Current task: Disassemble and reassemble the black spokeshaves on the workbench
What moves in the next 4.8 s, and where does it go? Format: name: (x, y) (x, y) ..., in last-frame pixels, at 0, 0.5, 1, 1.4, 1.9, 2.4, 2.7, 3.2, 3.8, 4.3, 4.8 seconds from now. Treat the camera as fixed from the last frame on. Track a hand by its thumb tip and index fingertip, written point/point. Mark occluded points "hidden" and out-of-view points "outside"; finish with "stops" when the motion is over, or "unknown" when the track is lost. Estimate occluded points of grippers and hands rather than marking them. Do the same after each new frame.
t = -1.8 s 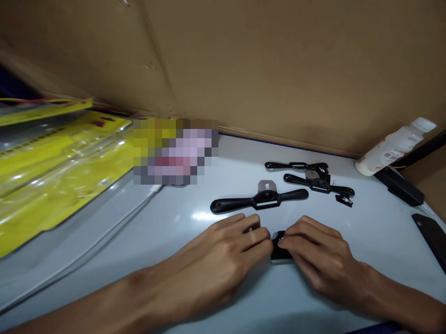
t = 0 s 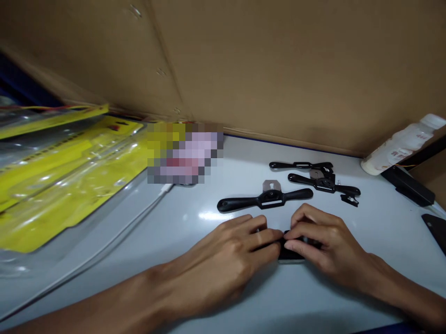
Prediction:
left hand: (255, 253)/(279, 256) (249, 256)/(279, 259) (254, 256)/(278, 259) (253, 254)/(273, 260) (253, 257)/(278, 257) (253, 256)/(278, 258) (254, 254)/(279, 256) (261, 250)/(281, 250) (260, 251)/(280, 253) (264, 253)/(270, 264) (270, 255)/(285, 247)
right hand: (285, 236)/(285, 247) (289, 244)/(286, 248) (287, 236)/(303, 246) (284, 248)/(308, 262) (286, 240)/(311, 257) (287, 245)/(308, 259) (283, 246)/(299, 249) (300, 227)/(308, 240) (299, 272)/(293, 236) (314, 260)/(296, 248) (313, 259)/(298, 249)

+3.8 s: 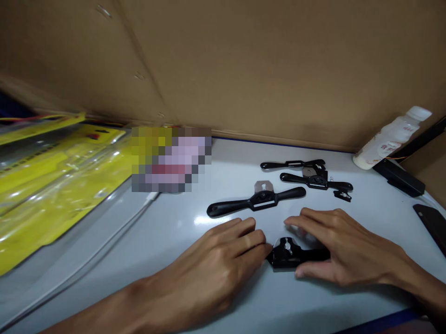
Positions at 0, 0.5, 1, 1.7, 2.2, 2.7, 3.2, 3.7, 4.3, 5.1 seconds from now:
left hand: (253, 253)/(274, 254) (257, 255)/(264, 266) (262, 257)/(279, 247) (258, 257)/(279, 247) (254, 262)/(280, 245) (263, 257)/(279, 244) (266, 255)/(275, 252) (266, 256)/(276, 251) stops
right hand: (294, 272)/(287, 236) (309, 258)/(291, 248) (308, 257)/(293, 248) (299, 246)/(283, 234) (299, 232)/(309, 249) (298, 237)/(304, 253) (298, 236)/(295, 249) (299, 233)/(295, 244) (305, 237)/(308, 252) (296, 241)/(296, 245)

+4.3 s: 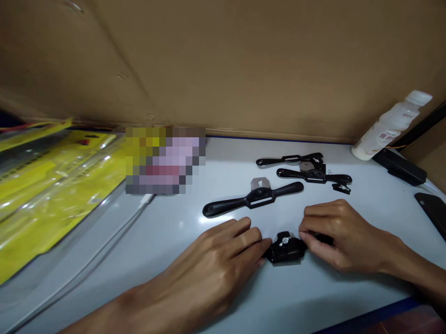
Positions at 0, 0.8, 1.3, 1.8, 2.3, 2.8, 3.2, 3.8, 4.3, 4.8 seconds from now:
left hand: (260, 253)/(274, 247) (263, 255)/(275, 245) (263, 255)/(276, 243) (263, 254)/(276, 241) (263, 254)/(274, 242) (261, 254)/(275, 245) (256, 251)/(272, 250) (256, 254)/(274, 246) (258, 254)/(268, 256) (259, 255)/(269, 253)
right hand: (303, 232)/(307, 247) (294, 236)/(295, 241) (299, 260)/(282, 244) (303, 248)/(294, 239) (307, 245)/(301, 248) (279, 242)/(293, 241) (284, 234)/(287, 247) (294, 224)/(314, 250) (294, 220)/(312, 246) (293, 227)/(301, 247)

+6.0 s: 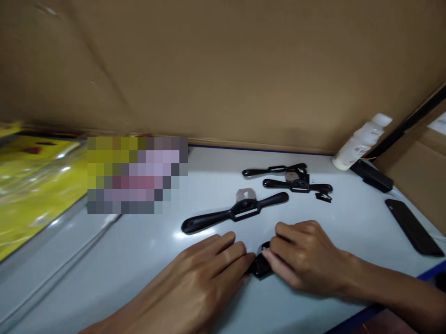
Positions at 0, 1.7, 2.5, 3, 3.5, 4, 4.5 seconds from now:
black spokeshave: (263, 266) (271, 272) (254, 226) (240, 219) (241, 201) stops
black spokeshave: hidden (246, 209) (259, 220) (254, 223) (251, 225) (254, 230) (267, 253)
slotted steel blade: (245, 195) (245, 195) (245, 195) (245, 195) (296, 204) (305, 209) (299, 205)
left hand: (241, 267)/(257, 266) (229, 224)/(237, 200) (214, 249)/(241, 210) unknown
right hand: (267, 247)/(276, 255) (264, 293)/(269, 260) (279, 245)/(258, 233) (271, 210)/(255, 196) (300, 205)/(297, 204) (302, 215)/(305, 208) (301, 205)/(305, 211)

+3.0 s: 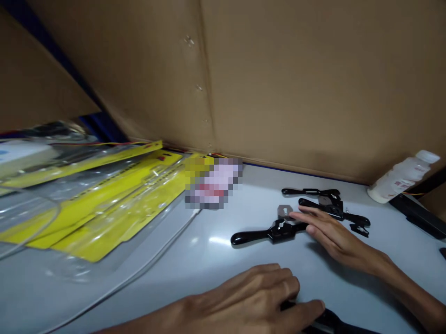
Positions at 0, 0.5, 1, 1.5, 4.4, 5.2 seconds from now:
black spokeshave: (282, 232) (279, 215) stops
black spokeshave: (291, 239) (285, 241) (289, 246) (302, 271) (307, 294) (307, 289)
slotted steel blade: (285, 212) (326, 229) (335, 236) (332, 230) (301, 288) (301, 288)
small black cap iron: (359, 230) hidden hidden hidden (344, 233) (323, 249)
right hand: (306, 230)/(290, 214) (331, 231)/(327, 229) (333, 242)/(336, 235) (336, 230)/(340, 237) (349, 237)/(342, 234) (330, 253)/(319, 253)

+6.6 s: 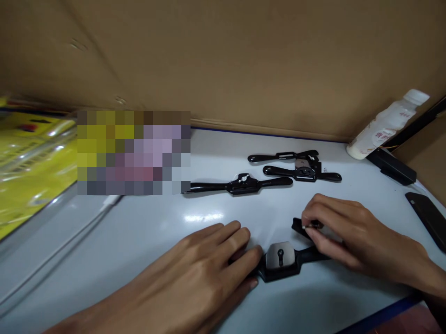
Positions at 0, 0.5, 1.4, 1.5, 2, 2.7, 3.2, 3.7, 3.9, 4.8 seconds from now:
small black cap iron: (302, 227) (277, 255) stops
small silver thumbscrew: hidden hidden (284, 263) (284, 263) (280, 266) (280, 248) (281, 243) (278, 245) stops
left hand: (255, 266)/(261, 264) (252, 266)/(249, 278) (249, 269)/(247, 279) (245, 270)/(246, 280) (241, 270)/(246, 278) (253, 268)/(252, 274) (252, 269)/(255, 268) stops
right hand: (310, 229)/(305, 235) (300, 260)/(288, 276) (295, 265)/(295, 271) (293, 266)/(300, 270) (282, 263)/(282, 264) (283, 247)/(276, 254) (281, 233)/(293, 250) (283, 234)/(297, 258) (288, 230)/(299, 254) (291, 228)/(305, 258)

